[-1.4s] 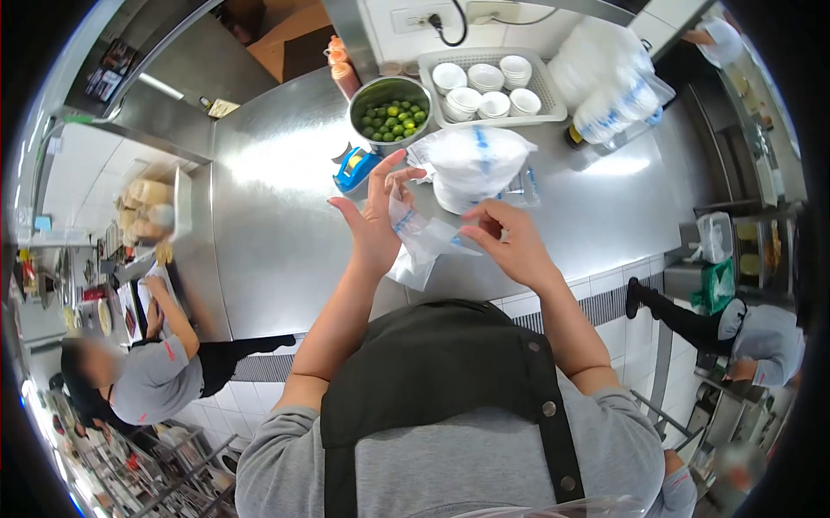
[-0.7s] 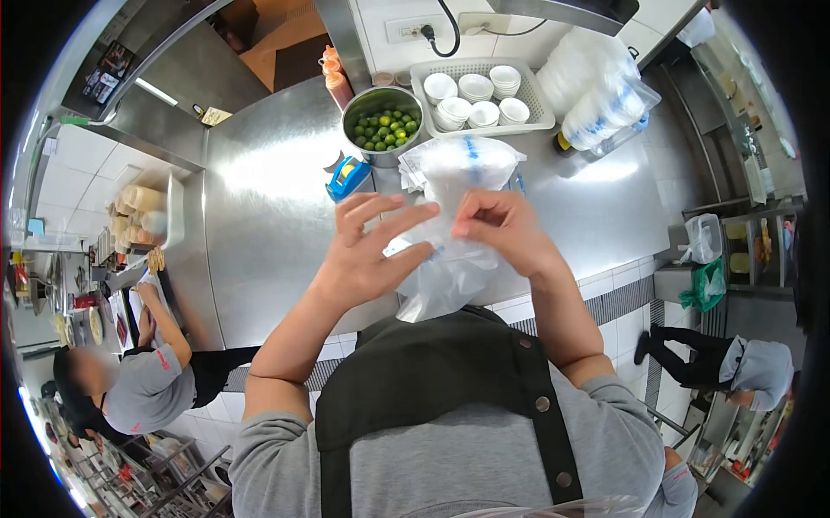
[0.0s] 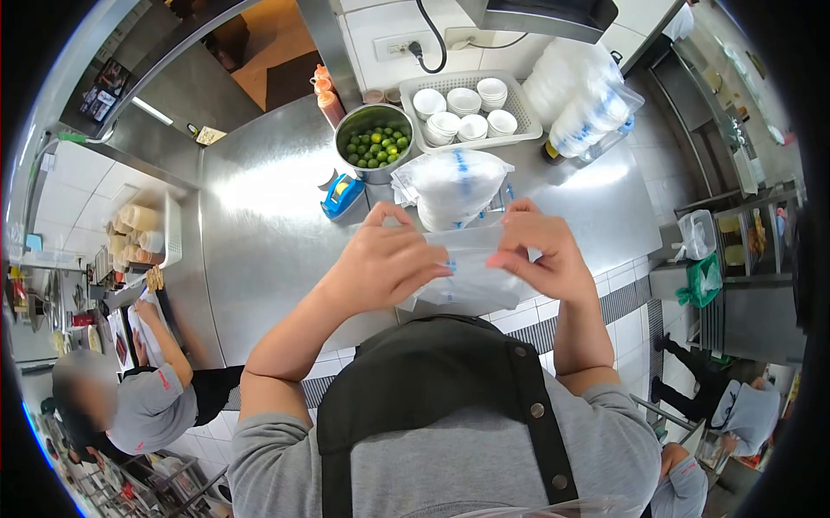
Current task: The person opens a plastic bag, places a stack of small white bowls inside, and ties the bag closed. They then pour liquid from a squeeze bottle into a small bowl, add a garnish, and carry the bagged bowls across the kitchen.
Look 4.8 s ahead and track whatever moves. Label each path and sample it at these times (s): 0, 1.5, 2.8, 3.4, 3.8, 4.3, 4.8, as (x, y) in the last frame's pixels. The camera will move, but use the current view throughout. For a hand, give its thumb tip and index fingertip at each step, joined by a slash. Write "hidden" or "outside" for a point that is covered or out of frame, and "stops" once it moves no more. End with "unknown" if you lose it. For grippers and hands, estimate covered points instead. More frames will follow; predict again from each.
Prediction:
thin plastic bag with blue print: (467, 272) (471, 208) (470, 188) (468, 186) (465, 187) (470, 181) (447, 179)
left hand: (434, 262)/(439, 261) (422, 176)/(424, 169) (433, 185)/(419, 153) (421, 165)/(420, 158) (417, 171)/(417, 167) (447, 173)/(439, 138) (403, 154)/(414, 152)
right hand: (493, 259)/(500, 257) (484, 172)/(477, 165) (445, 200)/(461, 157) (442, 208)/(472, 166) (442, 214)/(468, 163) (449, 203)/(463, 156) (451, 218)/(484, 159)

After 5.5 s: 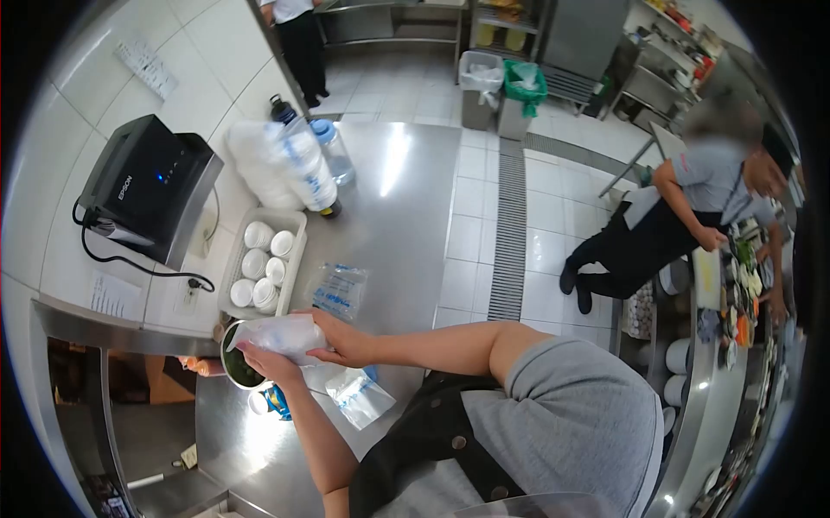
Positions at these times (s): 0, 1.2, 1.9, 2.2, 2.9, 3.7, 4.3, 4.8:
thin plastic bag with blue print: (279, 337) (293, 338) (293, 332) (306, 341) (296, 342) (293, 355) (300, 353) (302, 341)
left hand: (235, 342)/(245, 326) (270, 369)/(274, 364) (293, 363)/(288, 356) (274, 385)/(263, 346) (264, 354)/(267, 343) (258, 360)/(261, 358) (253, 369)/(262, 356) (275, 362)/(274, 359)
right hand: (309, 356)/(299, 316) (312, 360)/(312, 325) (311, 376)/(310, 322) (311, 358)/(326, 291) (305, 363)/(292, 318) (303, 339)/(301, 313) (308, 368)/(300, 319) (308, 361)/(304, 329)

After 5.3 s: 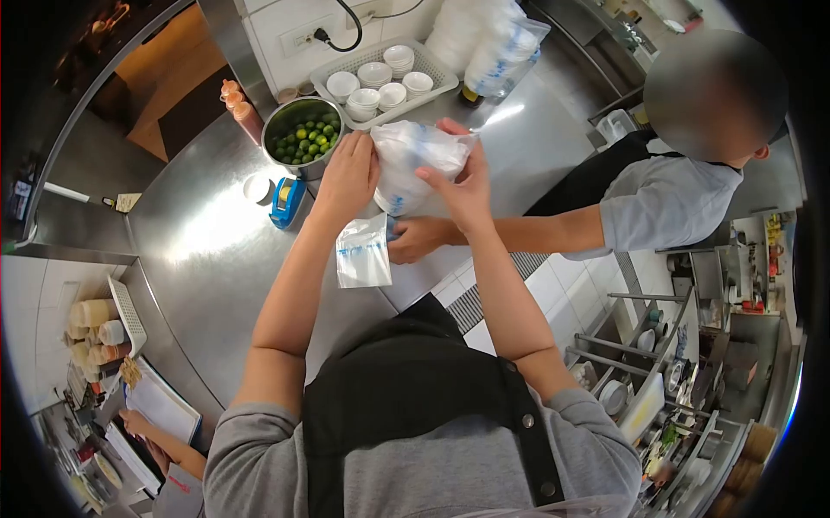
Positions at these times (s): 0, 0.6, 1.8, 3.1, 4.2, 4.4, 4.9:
thin plastic bag with blue print: hidden hidden hidden (348, 209) (419, 263) (420, 259) (434, 257)
clear plastic bag packet: (363, 253) (363, 253) (360, 249) (307, 202) (388, 295) (395, 326) (372, 314)
left hand: (375, 158)/(372, 151) (372, 186)/(369, 180) (336, 258)/(310, 239) (285, 206)/(292, 189) (382, 272)/(381, 280) (438, 269)/(420, 268) (410, 257)/(390, 262)
right hand: (415, 166)/(443, 128) (412, 168)/(433, 139) (405, 281)/(414, 246) (395, 241)/(398, 245) (448, 221)/(451, 219) (447, 233)/(457, 228) (469, 232)/(483, 230)

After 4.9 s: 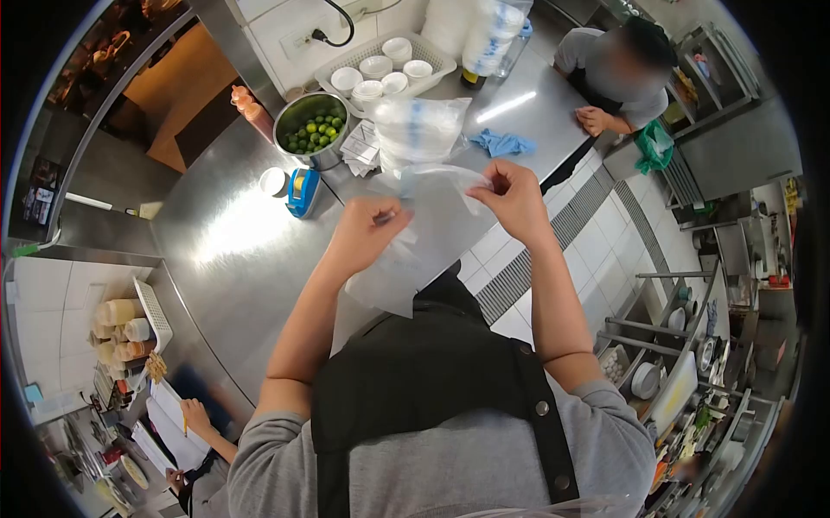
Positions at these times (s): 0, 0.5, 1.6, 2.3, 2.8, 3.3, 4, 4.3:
thin plastic bag with blue print: (438, 220) (437, 216) (438, 218) (443, 169) (429, 154) (425, 151) (443, 138) (441, 135)
clear plastic bag packet: (383, 282) (392, 273) (349, 230) (382, 181) (391, 200) (384, 205) (400, 197) (400, 199)
left hand: (414, 220)/(396, 227) (418, 200)/(408, 203) (388, 163)/(391, 162) (392, 106)/(393, 109) (391, 122)/(394, 124) (381, 140)/(376, 119) (410, 148)/(388, 108) (409, 148)/(388, 115)
right hand: (472, 194)/(486, 191) (479, 181)/(482, 168) (457, 157)/(458, 156) (456, 108)/(452, 109) (450, 126)/(445, 124) (461, 137)/(455, 113) (434, 164)/(450, 133) (427, 147)/(447, 109)

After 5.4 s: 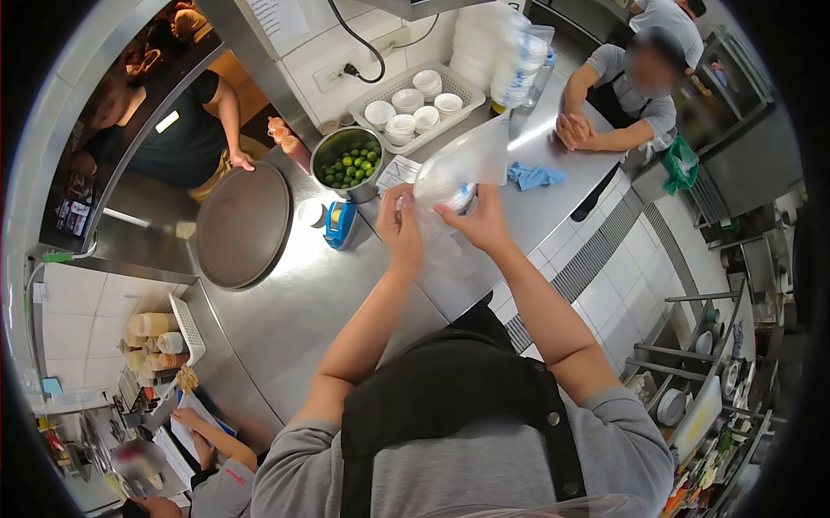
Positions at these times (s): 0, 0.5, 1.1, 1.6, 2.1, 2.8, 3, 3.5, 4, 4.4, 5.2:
thin plastic bag with blue print: (462, 168) (466, 163) (466, 157) (453, 184) (447, 178) (426, 188) stops
clear plastic bag packet: (438, 253) (434, 254) (444, 255) (408, 253) (425, 254) (414, 324) (400, 350) (304, 413) (278, 414) stops
small white bowl: hidden hidden hidden hidden hidden (421, 85) (420, 86) (557, 58) (223, 341) (225, 331) (225, 331)
squeeze bottle of dark sauce: hidden hidden hidden hidden hidden (138, 362) (138, 362) (138, 362) (138, 362) (138, 362) (122, 368)
left hand: (408, 194)/(415, 191) (398, 190)/(416, 201) (455, 188)/(425, 158) (435, 201)/(422, 170) (435, 210)/(414, 185) (403, 310)/(401, 309) (383, 341)/(381, 339) (276, 409)/(281, 413) (254, 392)/(259, 400) stops
right hand: (434, 211)/(462, 166) (422, 212)/(451, 160) (429, 212)/(459, 169) (449, 213)/(456, 176) (451, 220)/(447, 175) (407, 112)/(406, 108) (406, 106)/(408, 103) (581, 45)/(574, 37) (222, 346)/(221, 345) (165, 372)/(169, 362) (125, 365)/(110, 358)

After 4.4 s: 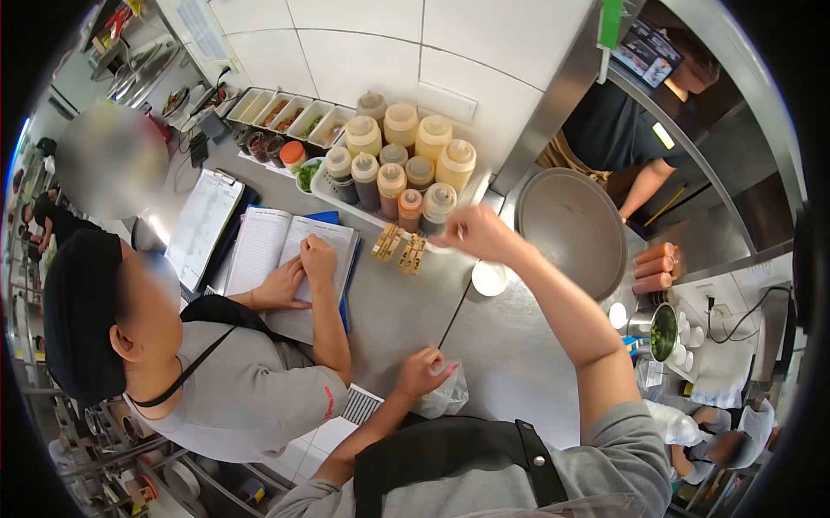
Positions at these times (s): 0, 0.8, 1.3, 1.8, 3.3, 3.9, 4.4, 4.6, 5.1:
clear plastic bag packet: (442, 392) (441, 393) (446, 394) (449, 394) (446, 395) (446, 394) (446, 393) (433, 393) (418, 398)
squeeze bottle of dark sauce: (363, 137) (364, 122) (575, 323) (609, 286) (540, 297) (537, 291) (541, 314) (543, 319) (431, 121)
left hand: (455, 364)/(438, 364) (452, 360)/(438, 363) (454, 361)/(441, 363) (456, 360)/(442, 362) (454, 358)/(442, 362) (454, 359)/(442, 362) (454, 359)/(442, 361) (429, 353)/(421, 359) (418, 362)/(405, 368)
right hand: (439, 240)/(457, 240) (379, 130)/(369, 90) (532, 330)/(658, 259) (641, 299)/(633, 286) (539, 316)/(538, 289) (542, 308)/(540, 289) (532, 325)/(536, 291) (532, 327)/(534, 285) (416, 91)/(457, 42)

